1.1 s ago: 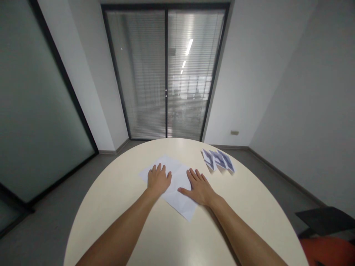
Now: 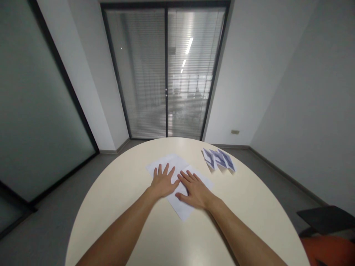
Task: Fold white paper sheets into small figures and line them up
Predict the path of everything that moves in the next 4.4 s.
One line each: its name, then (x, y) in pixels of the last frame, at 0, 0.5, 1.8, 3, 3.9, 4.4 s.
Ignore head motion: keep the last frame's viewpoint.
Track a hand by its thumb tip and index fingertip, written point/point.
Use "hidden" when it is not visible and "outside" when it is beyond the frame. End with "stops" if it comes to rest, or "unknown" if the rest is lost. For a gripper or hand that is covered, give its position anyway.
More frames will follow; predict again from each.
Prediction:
white paper sheet: (179, 183) (181, 186) (182, 188) (182, 179) (181, 166) (179, 167)
left hand: (179, 181)/(174, 168) (183, 185)/(179, 170) (182, 183)/(179, 172) (169, 170)/(173, 167) (167, 171)/(174, 166) (174, 179)/(182, 171)
right hand: (177, 196)/(179, 175) (184, 185)/(184, 172) (186, 183)/(184, 173) (196, 173)/(192, 170) (198, 172)/(191, 169) (192, 178)/(185, 174)

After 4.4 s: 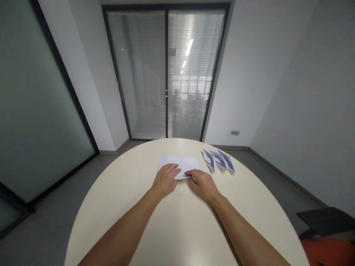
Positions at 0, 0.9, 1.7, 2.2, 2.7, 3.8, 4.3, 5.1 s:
white paper sheet: (180, 168) (181, 180) (184, 188) (184, 191) (183, 188) (185, 182) stops
left hand: (174, 179)/(182, 171) (177, 174)/(178, 177) (181, 187)/(180, 170) (180, 182)/(178, 174) (173, 175)/(173, 173) (180, 178)/(183, 170) (179, 181)/(182, 173) (184, 183)/(181, 172)
right hand: (192, 179)/(185, 175) (191, 173)/(187, 176) (188, 181)/(188, 171) (187, 182)/(184, 173) (195, 175)/(191, 171) (202, 172)/(197, 166) (184, 176)/(182, 166) (186, 182)/(188, 171)

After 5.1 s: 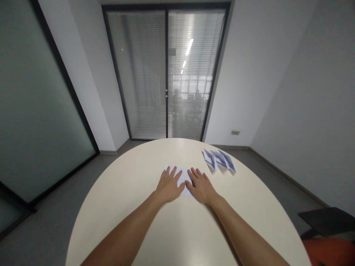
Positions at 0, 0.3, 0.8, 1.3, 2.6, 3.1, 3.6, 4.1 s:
white paper sheet: (184, 181) (184, 181) (182, 181) (177, 179) stops
left hand: (184, 183)/(182, 171) (184, 183)/(181, 171) (182, 182)/(180, 170) (177, 178)/(175, 168) (173, 175)/(172, 166) (175, 176)/(175, 168) unknown
right hand: (187, 182)/(188, 171) (187, 182)/(188, 171) (185, 183)/(184, 172) (178, 178)/(178, 168) (180, 172)/(178, 168) (181, 173)/(181, 166) (186, 171)/(188, 164) (182, 174)/(182, 168)

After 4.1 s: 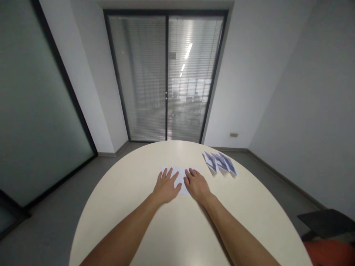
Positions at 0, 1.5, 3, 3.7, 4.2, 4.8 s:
white paper sheet: (181, 180) (183, 178) (184, 175) (184, 188) (182, 185) (185, 185)
left hand: (181, 184)/(178, 173) (184, 188)/(182, 176) (171, 164)/(166, 158) (181, 188)/(183, 178) stops
right hand: (185, 178)/(185, 171) (187, 187)/(186, 174) (199, 172)/(196, 173) (198, 176)/(196, 168) (191, 188)/(187, 185) (187, 196)/(185, 177)

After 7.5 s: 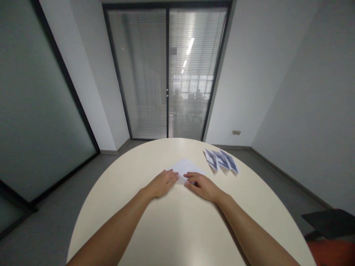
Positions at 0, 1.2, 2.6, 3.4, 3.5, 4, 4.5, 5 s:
left hand: (177, 177)/(180, 176) (172, 177)/(175, 171) (177, 180)/(169, 169) (178, 183)/(177, 173) (176, 182)/(177, 173) (175, 179)/(179, 175) (174, 183)/(179, 178) (175, 180)/(179, 178)
right hand: (186, 184)/(183, 184) (185, 186)/(180, 178) (184, 195)/(177, 181) (183, 191)/(179, 177) (183, 192)/(180, 176) (185, 192)/(180, 181) (185, 186)/(181, 182) (190, 181)/(189, 182)

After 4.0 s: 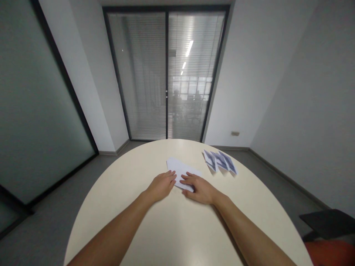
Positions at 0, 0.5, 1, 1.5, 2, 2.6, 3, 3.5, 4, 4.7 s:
white paper sheet: (180, 174) (181, 174) (182, 173) (181, 174) (180, 175) (181, 179) stops
left hand: (175, 181)/(178, 177) (174, 184)/(179, 179) (174, 182)/(178, 180) (175, 184)/(178, 179) (177, 184)/(181, 183) (182, 191)/(185, 189) (181, 190)/(183, 177) (181, 191)/(183, 177) (180, 188)/(181, 177) (182, 188)/(181, 184)
right hand: (184, 193)/(179, 182) (184, 187)/(180, 184) (189, 182)/(188, 183) (191, 177)/(189, 172) (188, 181)/(182, 175) (186, 185)/(185, 173) (185, 189)/(181, 175) (182, 197)/(182, 175) (188, 184)/(187, 172) (188, 185)/(187, 179)

